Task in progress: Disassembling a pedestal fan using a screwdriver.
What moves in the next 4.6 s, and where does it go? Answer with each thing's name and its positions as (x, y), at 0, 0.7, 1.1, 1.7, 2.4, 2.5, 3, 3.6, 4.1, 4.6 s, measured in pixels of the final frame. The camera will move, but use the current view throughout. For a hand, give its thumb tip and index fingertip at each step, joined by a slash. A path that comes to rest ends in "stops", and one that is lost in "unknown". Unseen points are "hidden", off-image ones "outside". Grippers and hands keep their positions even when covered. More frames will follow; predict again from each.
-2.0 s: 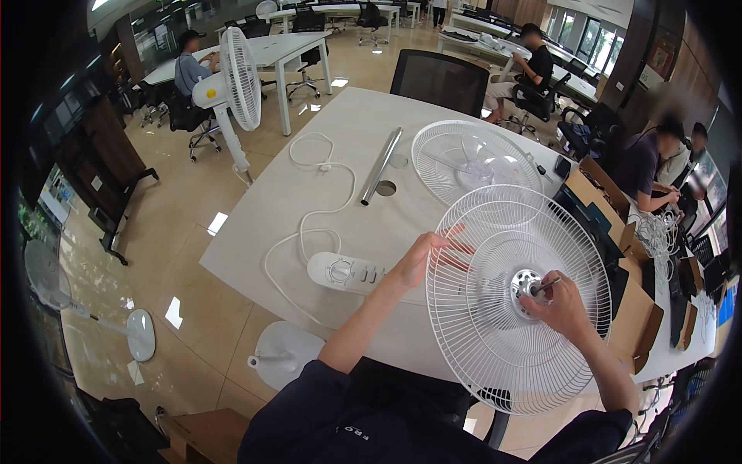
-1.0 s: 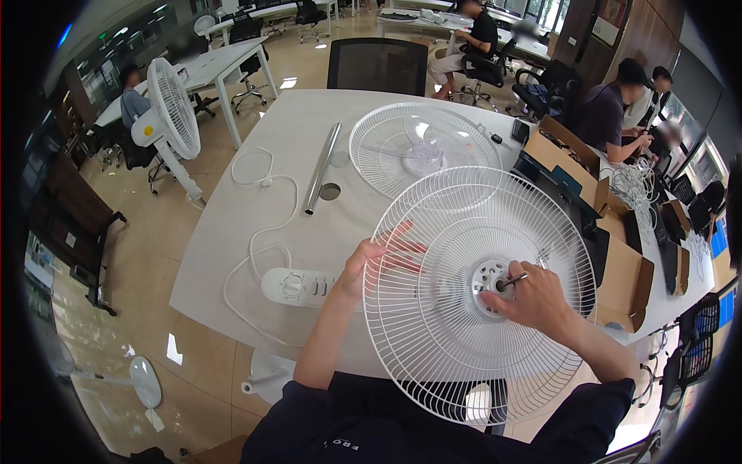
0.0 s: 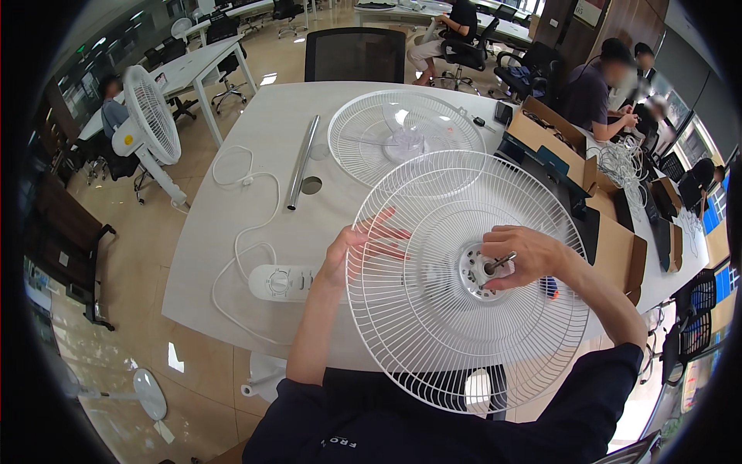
white wire rear fan grille: (470, 278) (467, 279) (467, 279) (463, 281) (460, 282) stops
right hand: (489, 292)/(487, 261) (474, 280)/(498, 261) (486, 299)/(485, 260) (478, 284)/(496, 262) (565, 271)/(566, 252) (565, 270)/(565, 251) (575, 263)/(564, 250) (578, 266)/(563, 254) stops

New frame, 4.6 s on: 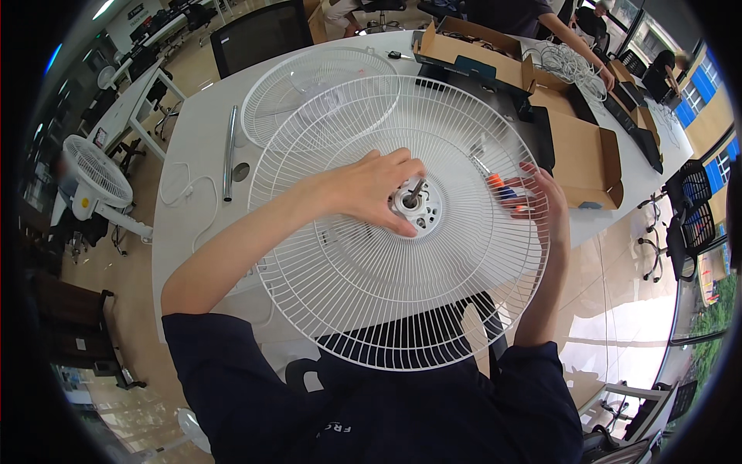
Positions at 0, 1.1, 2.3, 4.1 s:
left hand: (411, 221)/(400, 184) (409, 237)/(402, 200) (408, 237)/(418, 201) (423, 234)/(406, 191)

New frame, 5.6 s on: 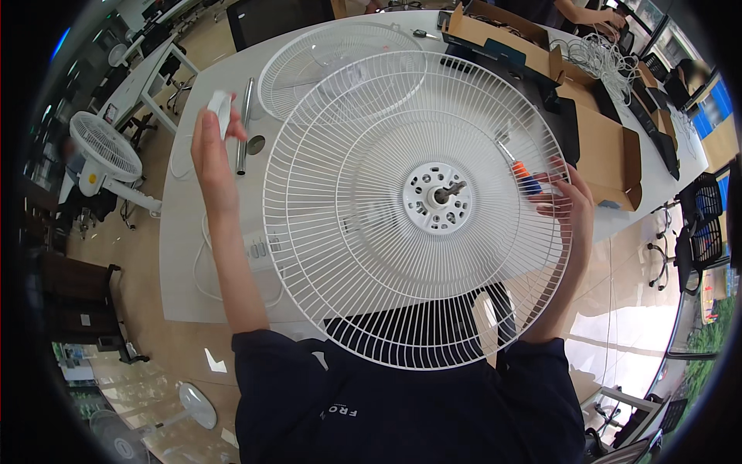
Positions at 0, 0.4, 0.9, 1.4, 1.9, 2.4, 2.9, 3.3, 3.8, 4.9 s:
white wire rear fan grille: (422, 206) (416, 199) (413, 192) (411, 196) (416, 198) (412, 186) (426, 68) (344, 43) (343, 60) (339, 71)
white fan motor and control column: (344, 225) (344, 225) (344, 225) (344, 225) (340, 215) (338, 213) (338, 212) (342, 227) (343, 234) (357, 244)
left hand: (226, 116)/(244, 103) (322, 127)/(312, 126) (324, 122)/(306, 114) (307, 107)/(285, 89) (352, 227)/(341, 183) (349, 220)/(345, 181) (352, 227)/(354, 176) (356, 242)/(364, 193) (359, 249)/(367, 199) (370, 265)/(352, 210)
right hand: (562, 181)/(552, 158) (559, 178)/(551, 155) (560, 174)/(553, 153) (562, 177)/(554, 159) (558, 209)/(544, 174) (571, 214)/(561, 166) (580, 129)/(557, 103) (446, 60)/(434, 60) (413, 73)/(417, 66) (456, 271)/(462, 204)

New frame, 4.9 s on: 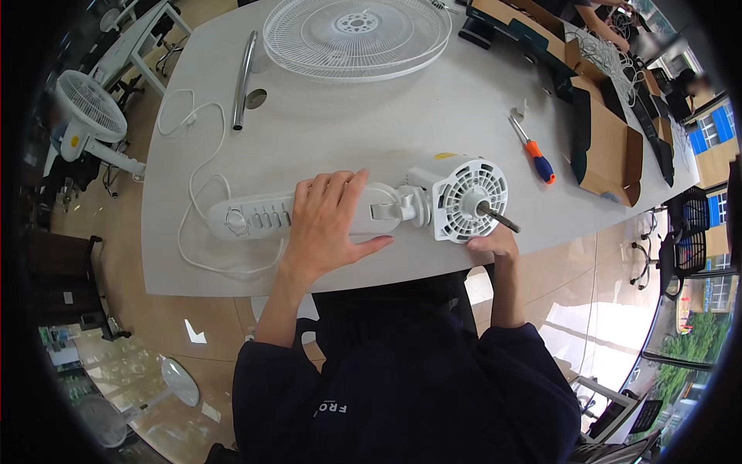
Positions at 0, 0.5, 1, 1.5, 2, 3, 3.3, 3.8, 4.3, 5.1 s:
white fan motor and control column: (364, 210) (364, 204) (357, 197) (361, 195) (363, 174) (365, 174) (365, 173) (367, 169) stops
orange and blue screwdriver: (533, 150) (533, 150) (533, 150) (528, 153) (526, 197) (513, 192) (509, 192) (514, 182) (512, 180) (520, 172)
left hand: (379, 233)/(368, 172) (369, 226)/(359, 184) (359, 220)/(353, 174) (423, 219)/(413, 149) (440, 180)/(414, 115) (443, 167)/(403, 112) (446, 166)/(403, 111) (448, 159)/(406, 103) stops
right hand: (469, 245)/(473, 178) (434, 240)/(461, 161) (440, 221)/(457, 160) (526, 172)/(538, 164) (527, 215)/(529, 202) (511, 219)/(513, 197) (502, 227)/(507, 196) (512, 213)/(511, 185) (520, 211)/(546, 190) (550, 199)/(559, 182)

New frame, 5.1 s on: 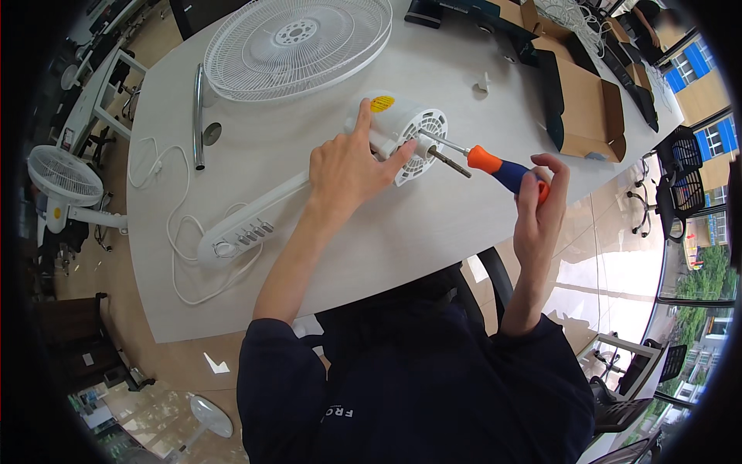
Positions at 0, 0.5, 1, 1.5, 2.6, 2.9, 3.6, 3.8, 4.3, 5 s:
right hand: (526, 178)/(534, 157) (524, 179)/(533, 155) (513, 184)/(535, 156) (518, 177)/(530, 158) (518, 179)/(530, 164) (512, 188)/(525, 161) (512, 184)/(528, 162) (515, 185)/(532, 161) (511, 193)/(527, 166) (520, 188)/(526, 170)

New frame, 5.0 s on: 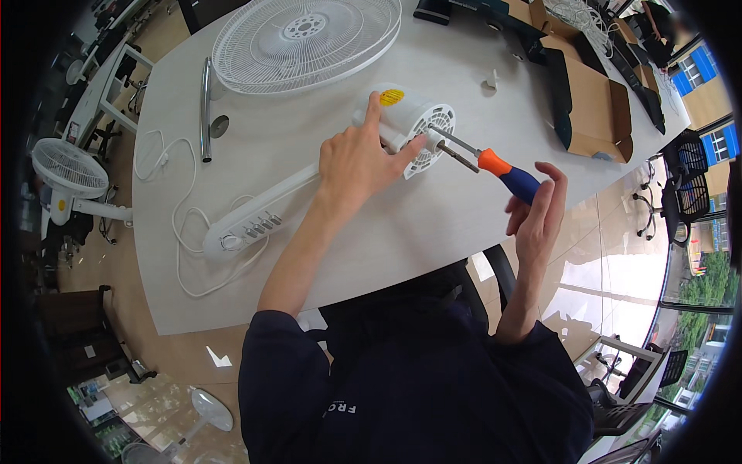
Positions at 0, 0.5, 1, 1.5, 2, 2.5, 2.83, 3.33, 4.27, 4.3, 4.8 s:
white fan motor and control column: (343, 167) (344, 166) (343, 167) (342, 168) (344, 167) (344, 168) (344, 172) (348, 180) (370, 177) stops
orange and blue screwdriver: (493, 162) (493, 168) (492, 166) (495, 163) (492, 165) (503, 170) (527, 131) (504, 115) (497, 124) (498, 124) (507, 124)
small metal screw: hidden hidden hidden hidden hidden (443, 128) (494, 90) (476, 88) (466, 93) (466, 92) (467, 85)
left hand: (423, 146)/(370, 101) (426, 147)/(371, 100) (426, 147)/(371, 100) (426, 148)/(370, 100) (425, 148)/(369, 100) (425, 148)/(369, 99) (425, 157)/(372, 104) (419, 170)/(380, 107) (459, 95)/(463, 92) (458, 93)/(461, 90) (444, 80)/(445, 65)
right hand: (528, 185)/(535, 167) (520, 187)/(541, 161) (527, 181)/(542, 159) (524, 183)/(557, 159) (523, 178)/(522, 170) (535, 183)/(530, 175) (551, 148)/(542, 140) (513, 128)/(516, 116) (506, 140)/(511, 129) (506, 141)/(511, 130) (517, 140)/(519, 132)

